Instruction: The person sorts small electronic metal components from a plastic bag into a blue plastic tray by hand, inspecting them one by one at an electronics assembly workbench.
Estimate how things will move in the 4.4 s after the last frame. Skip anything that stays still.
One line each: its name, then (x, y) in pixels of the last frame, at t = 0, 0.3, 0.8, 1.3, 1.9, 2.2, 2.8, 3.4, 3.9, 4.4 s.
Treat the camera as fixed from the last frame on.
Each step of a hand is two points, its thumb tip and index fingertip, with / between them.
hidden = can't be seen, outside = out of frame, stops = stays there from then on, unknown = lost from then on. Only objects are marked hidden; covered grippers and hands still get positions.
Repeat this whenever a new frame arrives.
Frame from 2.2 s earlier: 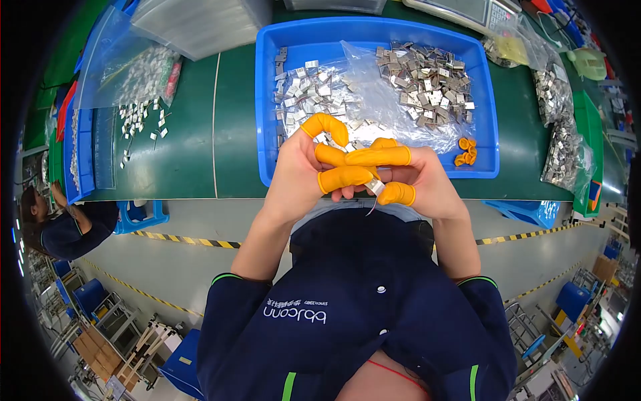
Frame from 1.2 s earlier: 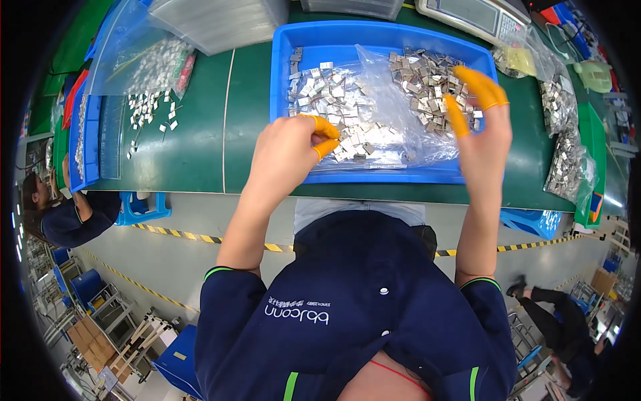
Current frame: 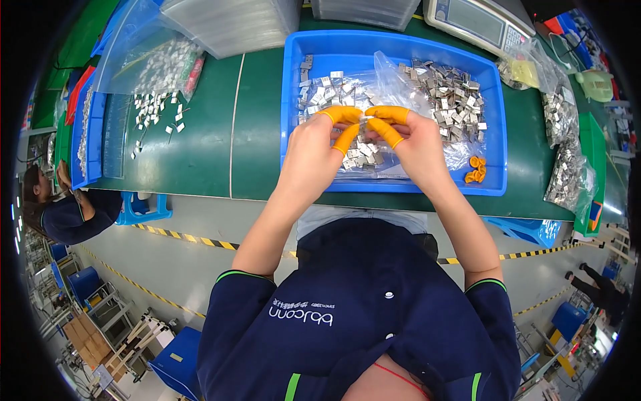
small metal component with wire lead: (364, 118) (388, 114) (393, 118) (384, 118) (376, 120) (375, 133) (375, 141) (387, 160) hidden hidden
left hand: (354, 133)/(354, 121) (363, 154)/(361, 143) (366, 150)/(365, 139) (371, 132)/(370, 118) (358, 135)/(353, 116) (360, 144)/(355, 126) (360, 151)/(352, 125) (374, 156)/(373, 121) (329, 129)/(329, 120) (337, 142)/(335, 131)
right hand: (374, 128)/(371, 114) (397, 119)/(395, 108) (391, 130)/(395, 113) (388, 132)/(393, 111) (393, 129)/(396, 110) (388, 144)/(392, 126) (384, 154)/(388, 136) (385, 169)/(377, 144) (445, 113)/(458, 93) (377, 139)/(368, 127)

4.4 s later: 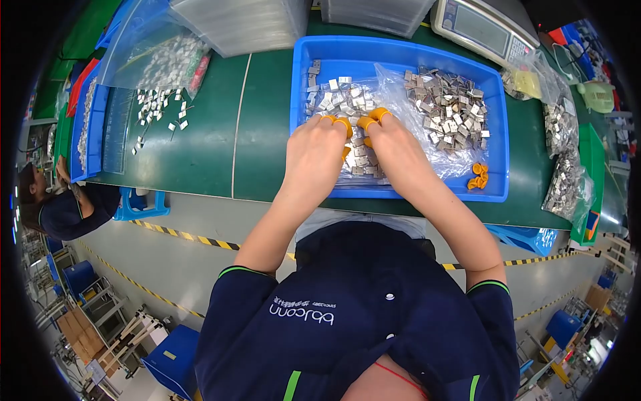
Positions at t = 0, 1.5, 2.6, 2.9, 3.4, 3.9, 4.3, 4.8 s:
small metal component with wire lead: hidden (376, 114) (395, 129) (400, 130) (393, 144) (393, 152) (445, 119) hidden
left hand: (341, 147)/(340, 136) (368, 124)/(369, 104) (378, 138)/(379, 123) (386, 143)/(385, 127) (378, 147)/(368, 111) (386, 158)/(375, 125) (376, 109)/(382, 99) (338, 148)/(335, 143)
right hand: (381, 145)/(372, 133) (382, 124)/(381, 106) (409, 135)/(412, 116) (407, 136)/(415, 120) (408, 155)/(406, 135) (404, 160)/(402, 143) (447, 135)/(453, 115) (375, 127)/(370, 120)

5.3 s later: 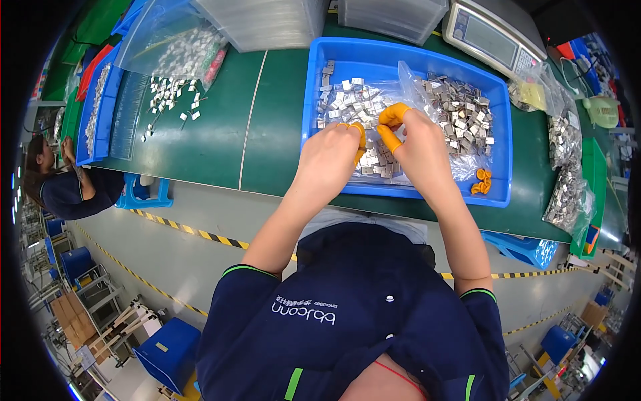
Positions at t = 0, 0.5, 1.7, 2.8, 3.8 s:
small white component with wire lead: (378, 123) (386, 120) (487, 118) (419, 148) hidden
left hand: (351, 153)/(350, 143) (369, 133)/(365, 117) (411, 121)/(409, 109) (365, 148)/(361, 134) (391, 149)/(390, 125)
right hand: (385, 131)/(389, 122) (398, 125)/(392, 117) (463, 122)/(471, 112) (403, 158)/(402, 157) (426, 146)/(422, 116)

